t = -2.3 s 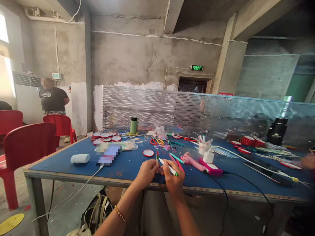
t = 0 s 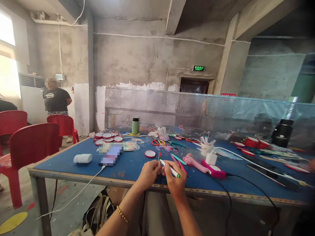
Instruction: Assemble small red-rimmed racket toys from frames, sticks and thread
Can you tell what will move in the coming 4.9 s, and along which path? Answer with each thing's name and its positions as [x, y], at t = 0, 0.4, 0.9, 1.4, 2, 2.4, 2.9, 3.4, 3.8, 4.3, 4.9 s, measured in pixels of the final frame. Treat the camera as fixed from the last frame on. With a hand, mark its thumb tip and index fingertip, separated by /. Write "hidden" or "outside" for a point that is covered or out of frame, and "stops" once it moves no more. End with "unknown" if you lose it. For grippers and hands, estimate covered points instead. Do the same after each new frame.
right hand: [167, 163]/[164, 164] [167, 164]/[164, 164] [167, 163]/[164, 163] [170, 161]/[168, 157] [168, 163]/[166, 166] stops

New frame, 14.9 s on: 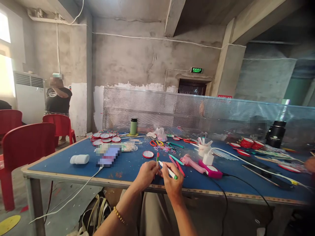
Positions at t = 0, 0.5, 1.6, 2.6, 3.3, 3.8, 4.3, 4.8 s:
white marker with green end: [168, 170] [168, 170] [170, 169] [173, 168] [186, 159] [176, 157] [169, 161] [169, 162]
left hand: [160, 165]/[158, 173] [159, 166]/[159, 172] [160, 166]/[160, 171] [160, 165]/[160, 170] [158, 166]/[158, 165] [160, 164]/[159, 168] [160, 166]/[158, 173] [158, 166]/[157, 172]
right hand: [165, 165]/[162, 166] [165, 164]/[162, 166] [166, 163]/[164, 166] [171, 161]/[169, 160] [186, 153]/[184, 148] [174, 155]/[175, 159] [170, 160]/[169, 161] [187, 141]/[188, 145]

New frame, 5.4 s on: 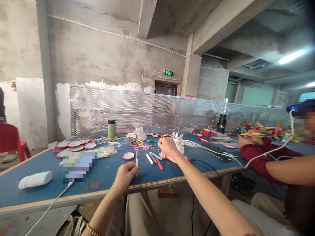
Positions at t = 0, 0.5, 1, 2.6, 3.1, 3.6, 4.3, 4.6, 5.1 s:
right hand: [160, 142]/[160, 145] [155, 145]/[156, 149] [150, 152]/[152, 149] [148, 153]/[149, 149] [147, 158]/[146, 159] [149, 161]/[146, 163] [146, 158]/[146, 162] [153, 159]/[152, 163] [154, 149]/[146, 144]

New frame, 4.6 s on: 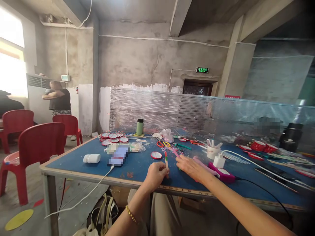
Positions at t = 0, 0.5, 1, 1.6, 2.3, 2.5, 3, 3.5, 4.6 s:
pink marker: hidden [190, 164] [198, 169] [182, 159] [183, 162] [182, 164] [179, 166] stops
left hand: [168, 169]/[169, 176] [168, 168]/[168, 174] [165, 166]/[165, 170] [165, 169]/[164, 168] [170, 164]/[170, 168] [169, 164]/[168, 167] [168, 167]/[168, 170] [168, 167]/[167, 172] [167, 168]/[168, 172]
right hand: [182, 166]/[181, 170] [188, 155]/[178, 148] [201, 165]/[195, 164] [182, 155]/[177, 157] [180, 157]/[178, 159] [178, 158]/[177, 161] [175, 159]/[175, 165] stops

